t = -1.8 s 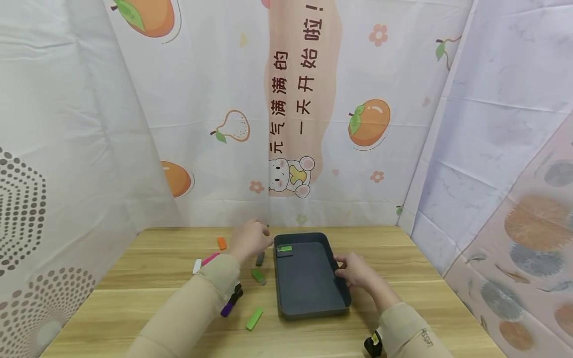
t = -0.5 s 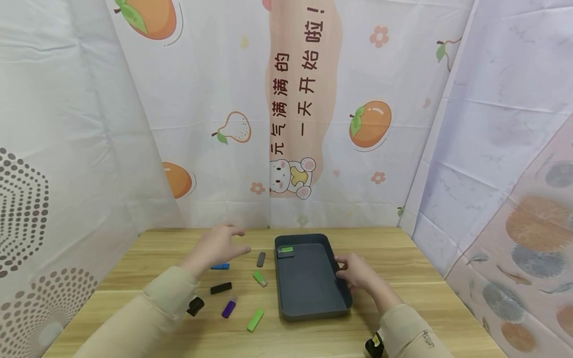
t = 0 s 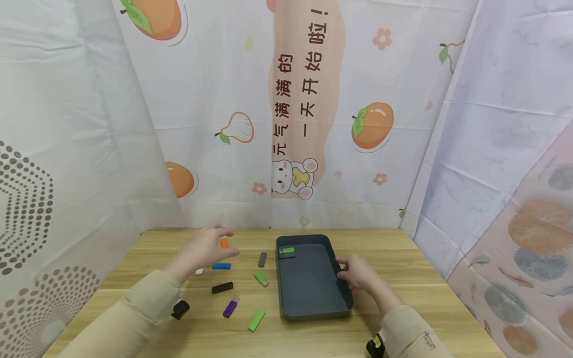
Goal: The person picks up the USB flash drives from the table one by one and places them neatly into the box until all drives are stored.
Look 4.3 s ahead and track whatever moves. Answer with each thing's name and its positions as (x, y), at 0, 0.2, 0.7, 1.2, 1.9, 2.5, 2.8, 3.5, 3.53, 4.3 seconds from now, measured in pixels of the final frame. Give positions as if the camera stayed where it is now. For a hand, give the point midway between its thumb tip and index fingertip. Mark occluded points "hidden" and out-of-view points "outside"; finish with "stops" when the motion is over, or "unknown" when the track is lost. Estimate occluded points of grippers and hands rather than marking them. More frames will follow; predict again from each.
left hand: (232, 245) (229, 246) (219, 256) (215, 267) (212, 279) (211, 290) (211, 292) stops

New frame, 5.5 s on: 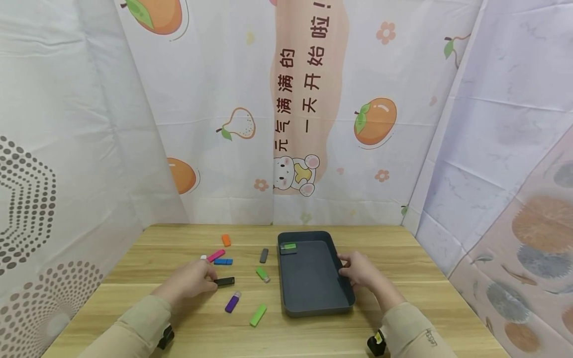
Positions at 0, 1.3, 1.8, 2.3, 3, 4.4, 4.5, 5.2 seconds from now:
black USB flash drive: (225, 282) (236, 256) (251, 248) (266, 242) (284, 236) (291, 245) (290, 246) (290, 256)
left hand: (212, 289) (224, 263) (239, 254) (255, 248) (273, 242) (282, 250) (282, 252) (281, 259)

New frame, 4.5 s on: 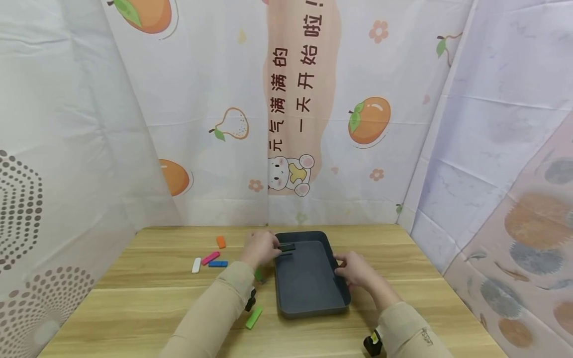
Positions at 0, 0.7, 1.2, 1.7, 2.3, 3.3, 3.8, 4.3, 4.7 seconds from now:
left hand: (278, 253) (277, 260) (275, 259) (274, 259) (278, 260) (271, 247) (264, 247) (250, 247) (233, 246)

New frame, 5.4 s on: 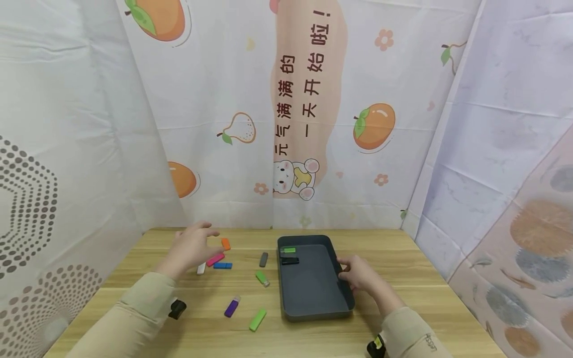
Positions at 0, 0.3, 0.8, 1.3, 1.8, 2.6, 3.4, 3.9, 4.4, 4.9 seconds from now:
left hand: (217, 244) (208, 242) (197, 244) (195, 254) (196, 264) (196, 275) (192, 276) (188, 277) (188, 276) (190, 271)

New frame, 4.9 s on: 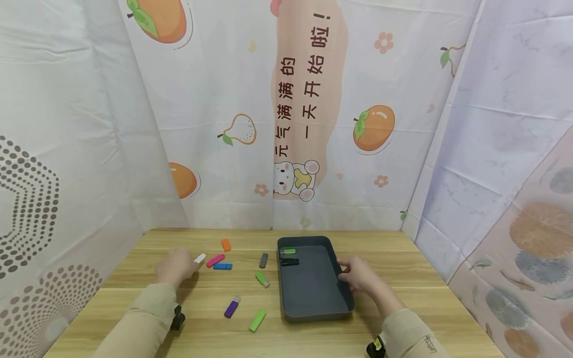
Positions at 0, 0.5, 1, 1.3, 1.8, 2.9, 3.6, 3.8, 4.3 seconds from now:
white USB flash drive: (200, 259) (204, 253) (215, 248) (223, 246) (236, 245) (268, 245) (286, 249) (288, 251) (291, 258)
left hand: (190, 271) (191, 268) (205, 261) (213, 260) (224, 255) (260, 255) (277, 257) (280, 258) (284, 265)

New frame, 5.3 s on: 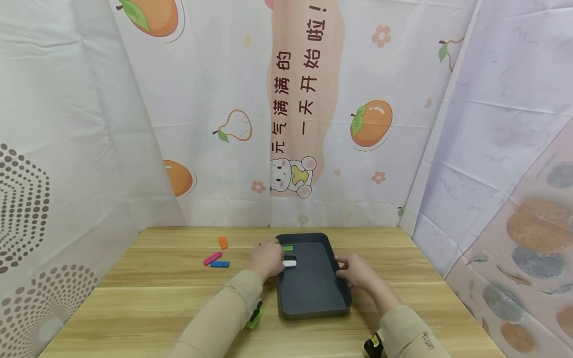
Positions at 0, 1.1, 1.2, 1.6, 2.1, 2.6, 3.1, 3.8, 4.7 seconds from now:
left hand: (278, 268) (279, 265) (279, 265) (281, 265) (280, 257) (271, 251) (260, 255) (245, 258) (231, 273)

